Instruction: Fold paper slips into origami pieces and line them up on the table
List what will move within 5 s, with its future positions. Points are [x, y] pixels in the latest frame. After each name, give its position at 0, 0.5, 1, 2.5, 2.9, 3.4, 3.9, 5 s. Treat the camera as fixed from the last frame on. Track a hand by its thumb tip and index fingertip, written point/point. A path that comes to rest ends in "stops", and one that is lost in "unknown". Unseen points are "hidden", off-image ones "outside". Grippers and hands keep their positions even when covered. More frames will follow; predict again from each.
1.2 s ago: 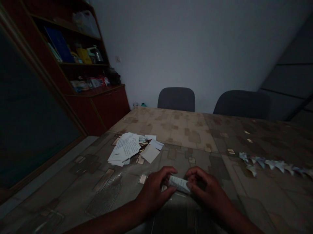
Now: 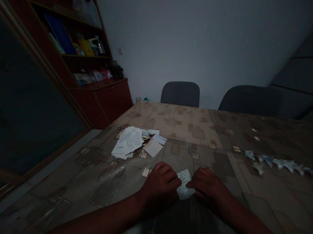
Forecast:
small white printed paper slip: [184, 184] [183, 178] [181, 178] stops
left hand: [176, 188]/[177, 187] [179, 185]/[178, 182] [175, 184]/[172, 184] [178, 211]/[182, 188] [178, 213]/[183, 187] [179, 213]/[182, 187] [175, 214]/[178, 187] [166, 205]/[176, 187]
right hand: [190, 190]/[186, 191] [189, 182]/[190, 186] [187, 177]/[193, 182] [186, 176]/[191, 181] [186, 177]/[191, 180] [193, 174]/[196, 178] [193, 177]/[193, 170] [187, 174]/[186, 171]

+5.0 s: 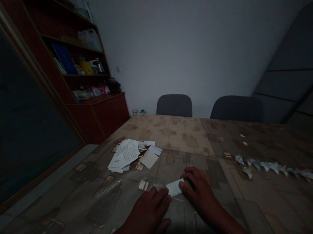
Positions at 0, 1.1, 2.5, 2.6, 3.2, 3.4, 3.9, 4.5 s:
small white printed paper slip: [175, 188] [179, 181] [182, 179] [181, 180] [179, 188] [179, 190] [179, 188] [178, 187]
left hand: [163, 220]/[172, 199] [175, 186]/[170, 192] [172, 181]/[173, 183] [173, 181]/[174, 184] [175, 187]/[178, 191] [176, 188]/[179, 193] [176, 192]/[179, 191] [178, 190]/[177, 191]
right hand: [182, 183]/[181, 181] [185, 182]/[188, 190] [189, 182]/[189, 188] [187, 184]/[189, 190] [183, 189]/[184, 193] [183, 188]/[184, 194] [184, 188]/[183, 184] [182, 187]/[185, 192]

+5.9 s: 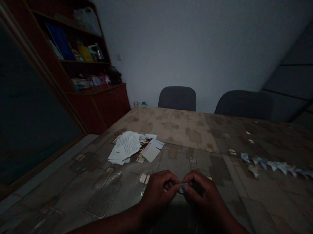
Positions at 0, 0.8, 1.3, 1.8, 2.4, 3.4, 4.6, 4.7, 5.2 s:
small white printed paper slip: [181, 189] [185, 184] [182, 188] [184, 185] [185, 184] [187, 191] stops
left hand: [179, 186]/[179, 189] [180, 181]/[178, 182] [178, 187]/[180, 190] [180, 184]/[178, 187] [177, 185]/[181, 181] [183, 196]/[180, 197] [182, 193]/[182, 195] stops
right hand: [185, 186]/[185, 187] [187, 178]/[188, 184] [184, 185]/[185, 189] [187, 181]/[187, 185] [192, 185]/[190, 189] [192, 195]/[190, 196] [198, 188]/[198, 194] [199, 189]/[199, 197] [200, 209]/[190, 201]

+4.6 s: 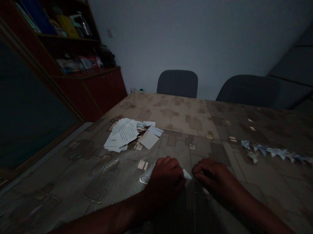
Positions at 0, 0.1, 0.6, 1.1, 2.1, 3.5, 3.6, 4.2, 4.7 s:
small white printed paper slip: [187, 177] [187, 178] [188, 176] [188, 175] [185, 176] [185, 177] [185, 177] [185, 184] [184, 183]
left hand: [181, 178]/[181, 180] [182, 178]/[181, 179] [181, 177]/[181, 179] [181, 177]/[181, 179] [179, 180]/[181, 182] [180, 183]/[180, 187] [180, 184]/[181, 185] [175, 174]/[181, 165] [173, 177]/[177, 169]
right hand: [197, 173]/[197, 179] [198, 175]/[198, 182] [198, 192]/[189, 185] [200, 190]/[189, 185] [200, 191]/[189, 184] [205, 192]/[192, 183] [202, 190]/[191, 183] [191, 173]/[193, 177] [189, 181]/[191, 185]

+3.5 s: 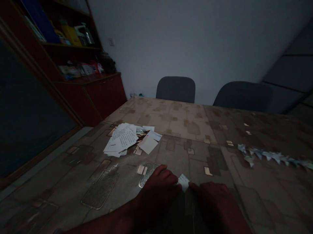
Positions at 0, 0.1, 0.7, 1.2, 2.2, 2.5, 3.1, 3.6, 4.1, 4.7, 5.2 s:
left hand: [179, 188]/[178, 192] [178, 189]/[179, 190] [173, 179]/[179, 169] [171, 182]/[175, 173] [183, 177]/[180, 182] [183, 176]/[181, 181] [184, 175]/[180, 180] [183, 182]/[180, 184] [182, 182]/[178, 191] [178, 188]/[179, 186] [179, 189]/[179, 177]
right hand: [203, 196]/[190, 187] [201, 195]/[190, 188] [189, 177]/[191, 181] [187, 186]/[189, 189] [186, 177]/[189, 182] [186, 177]/[190, 186] [187, 178]/[188, 184] [187, 178]/[190, 186] [186, 181]/[188, 189] [187, 177]/[184, 178] [190, 187]/[186, 192]

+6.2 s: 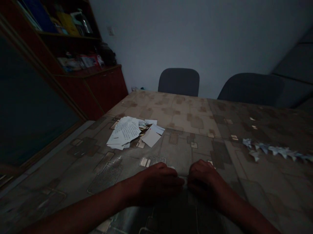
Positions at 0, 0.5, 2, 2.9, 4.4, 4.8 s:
small white printed paper slip: [184, 182] [184, 183] [185, 183] [182, 182] [191, 177] [194, 181]
left hand: [175, 193]/[184, 194] [174, 194]/[185, 195] [176, 195]/[182, 193] [178, 182]/[184, 175] [191, 180]/[185, 184] [189, 185]/[189, 183]
right hand: [192, 183]/[191, 187] [193, 183]/[191, 187] [194, 185]/[190, 184] [193, 179]/[190, 185] [202, 179]/[191, 180] [203, 187]/[195, 186]

